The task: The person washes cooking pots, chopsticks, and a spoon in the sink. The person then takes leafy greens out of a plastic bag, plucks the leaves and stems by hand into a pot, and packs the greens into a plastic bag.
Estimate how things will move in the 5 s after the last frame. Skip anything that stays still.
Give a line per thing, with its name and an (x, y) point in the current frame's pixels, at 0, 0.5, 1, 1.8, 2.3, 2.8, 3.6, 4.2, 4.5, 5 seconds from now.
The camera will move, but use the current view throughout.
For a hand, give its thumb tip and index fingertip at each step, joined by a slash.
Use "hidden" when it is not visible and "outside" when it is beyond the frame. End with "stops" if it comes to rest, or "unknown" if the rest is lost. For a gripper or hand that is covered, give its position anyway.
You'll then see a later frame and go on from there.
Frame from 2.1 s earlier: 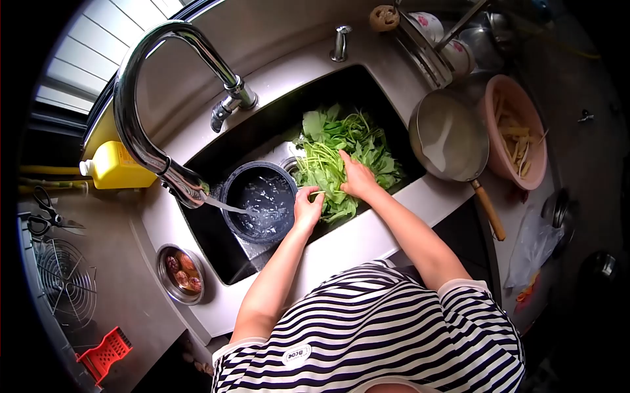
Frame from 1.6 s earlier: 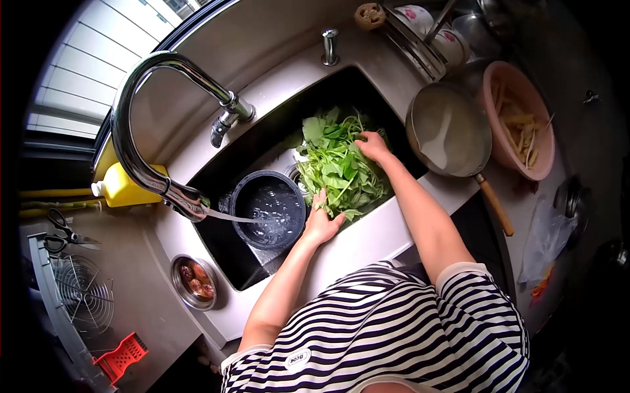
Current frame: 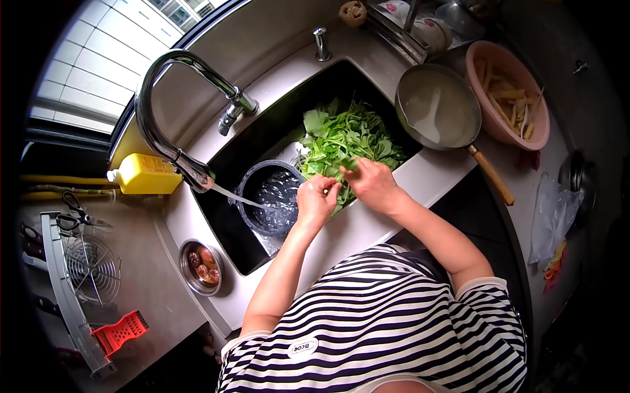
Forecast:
small leafy sprig: (345, 169) (320, 191) (239, 193) (268, 205) stops
branched leafy stalk: hidden hidden hidden hidden (317, 154) (349, 182) (342, 175) (355, 166) (338, 164) (349, 151)
left hand: (338, 185)/(335, 182) (322, 199)/(322, 199) (289, 231)/(294, 235) (311, 174)/(306, 169) (315, 158)/(309, 156) (346, 195)/(340, 180) (329, 175)/(327, 173) (319, 179)/(317, 180) (319, 175)/(318, 178) (322, 175)/(323, 175)
right hand: (352, 177)/(346, 169) (325, 188)/(327, 183) (271, 174)/(260, 159) (407, 166)/(403, 161) (438, 182)/(435, 173) (340, 160)/(341, 151) (346, 179)/(349, 176) (395, 113)/(386, 118) (336, 178)/(335, 172) (333, 179)/(338, 173)

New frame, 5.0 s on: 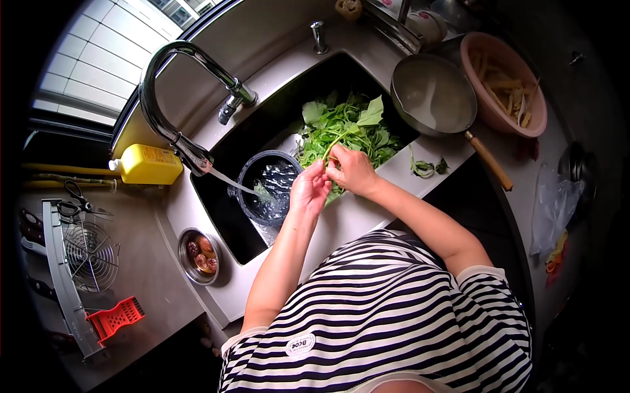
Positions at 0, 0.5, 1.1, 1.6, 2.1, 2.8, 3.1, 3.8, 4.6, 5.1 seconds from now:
branched leafy stalk: (345, 136) (346, 149) (342, 155) (360, 169) (455, 172) (388, 187) (353, 171) (343, 159) hidden hidden
leafy green sprig: hidden hidden hidden hidden hidden hidden hidden hidden (335, 120) (314, 131)
left hand: (319, 160)/(320, 160) (321, 155)/(322, 156) (308, 163)/(310, 164) (333, 170)/(335, 172) (371, 178)/(368, 169) (324, 161)/(323, 161) (324, 159)/(324, 159) (319, 159)/(317, 155) (362, 207)/(363, 204) (310, 181)/(307, 177)
right hand: (329, 164)/(334, 158) (334, 145)/(335, 148) (345, 153)/(343, 147) (366, 121)/(361, 127) (474, 120)/(467, 134) (353, 156)/(352, 153) (330, 153)/(334, 156) (330, 161)/(332, 157) (333, 118)/(340, 117) (324, 130)/(322, 128)

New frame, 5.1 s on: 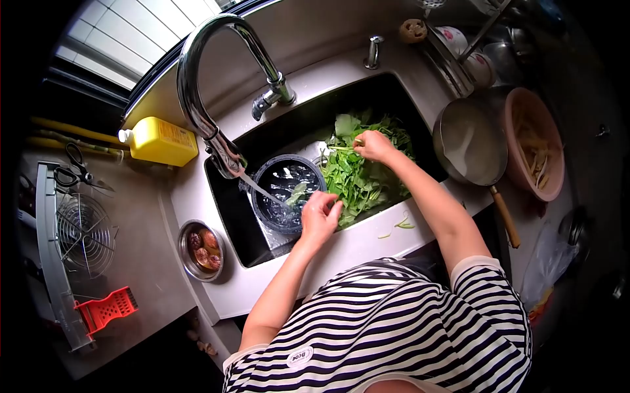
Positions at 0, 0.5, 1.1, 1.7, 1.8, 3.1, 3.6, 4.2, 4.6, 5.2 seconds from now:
leafy green sprig: (349, 149) (335, 188) (337, 200) (352, 221) (353, 209) (300, 205) stops
leafy green sprig: hidden hidden hidden hidden hidden (371, 162) (385, 192) (361, 208) (370, 163) hidden
left hand: (339, 203)/(337, 198) (323, 187)/(323, 183) (323, 189)/(323, 184) (339, 184)/(337, 186) (343, 193)/(341, 194) (358, 220)/(348, 216) (339, 208)/(333, 198) (339, 191)/(337, 192) (373, 212)/(371, 212) (365, 236)/(361, 232)
right hand: (358, 150)/(356, 147) (338, 185)/(334, 182) (332, 192)/(337, 186) (344, 161)/(348, 167) (356, 148)/(359, 155) (364, 159)/(367, 156) (359, 171)/(357, 180) (341, 184)/(349, 190) (365, 136)/(362, 147) (392, 178)/(394, 178)

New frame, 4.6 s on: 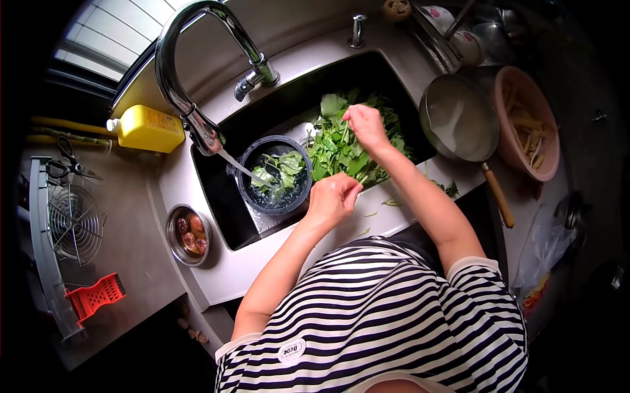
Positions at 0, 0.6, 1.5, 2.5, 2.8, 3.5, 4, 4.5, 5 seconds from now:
leafy green sprig: hidden (393, 144) (333, 168) (329, 177) (352, 174) (324, 173) (277, 165) stops
left hand: (356, 187)/(353, 187) (350, 214)/(346, 210) (317, 172)/(318, 170) (313, 168)/(314, 172) (308, 166)/(311, 175) (317, 162)/(320, 169) (346, 229)/(341, 226) (333, 213)/(327, 208) (316, 180)/(316, 175)
right hand: (346, 111)/(344, 122) (379, 157)/(382, 157) (326, 171)/(328, 167) (322, 169)/(327, 166) (348, 119)/(348, 127) (320, 134)/(318, 141) (362, 126)/(362, 124) (355, 170)/(354, 168) (347, 150)/(345, 145)

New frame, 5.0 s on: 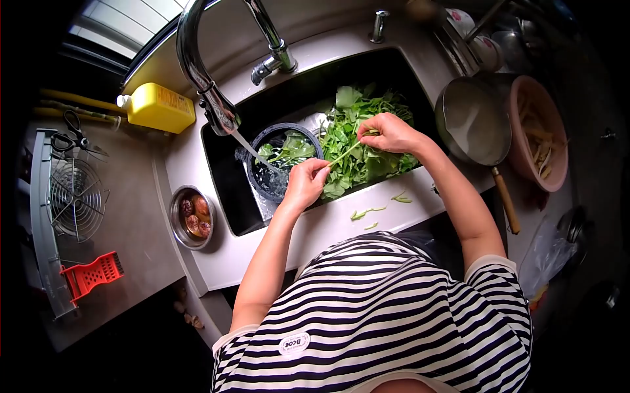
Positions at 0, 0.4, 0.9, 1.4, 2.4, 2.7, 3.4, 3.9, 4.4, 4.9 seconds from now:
long leafy stalk: (356, 147) (335, 168) (336, 165) (366, 118) (285, 155) (288, 156) (270, 177) stops
leafy green sprig: hidden hidden hidden hidden hidden hidden (350, 129) (350, 152) (342, 153) (338, 149)
left hand: (329, 170)/(329, 165) (324, 167)/(326, 162) (323, 158)/(323, 156) (332, 154)/(327, 158) (301, 184)/(294, 159) (301, 184)/(291, 162) (308, 167)/(300, 152) (336, 156)/(336, 140) (331, 150)/(332, 145) (330, 146)/(330, 144)
right hand: (363, 141)/(360, 137) (343, 163)/(344, 163) (335, 160)/(345, 158) (385, 82)/(377, 85) (349, 123)/(351, 124) (385, 144)/(384, 142) (358, 136)/(363, 136) (354, 149)/(357, 150) (342, 152)/(337, 144) (343, 144)/(345, 142)

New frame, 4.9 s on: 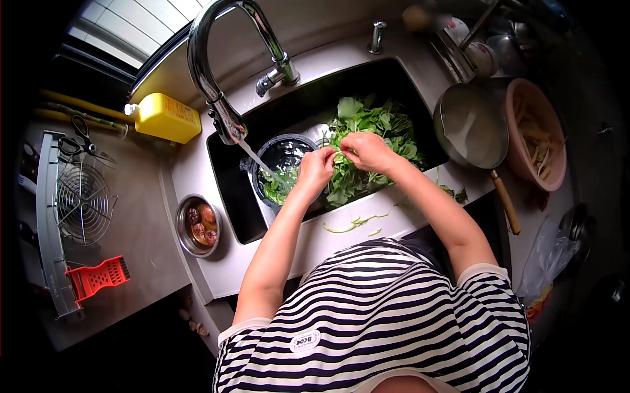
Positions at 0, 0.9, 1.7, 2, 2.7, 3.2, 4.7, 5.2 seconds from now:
leafy green sprig: (341, 157) (341, 154) (341, 176) (350, 145) (293, 181) hidden hidden hidden
leafy green sprig: hidden hidden hidden hidden (344, 154) (334, 166) (337, 179) (312, 163)
left hand: (333, 155)/(333, 153) (332, 142)/(334, 147) (317, 136)/(314, 140) (336, 163)/(332, 165) (328, 221)/(323, 212) (326, 170)/(323, 168) (327, 157)/(323, 172) (320, 238)/(314, 237)
right hand: (345, 153)/(348, 150) (342, 143)/(346, 145) (326, 135)/(333, 145) (354, 103)/(352, 107) (348, 155)/(348, 153) (332, 162)/(338, 157) (327, 148)/(332, 157) (315, 118)/(308, 126)

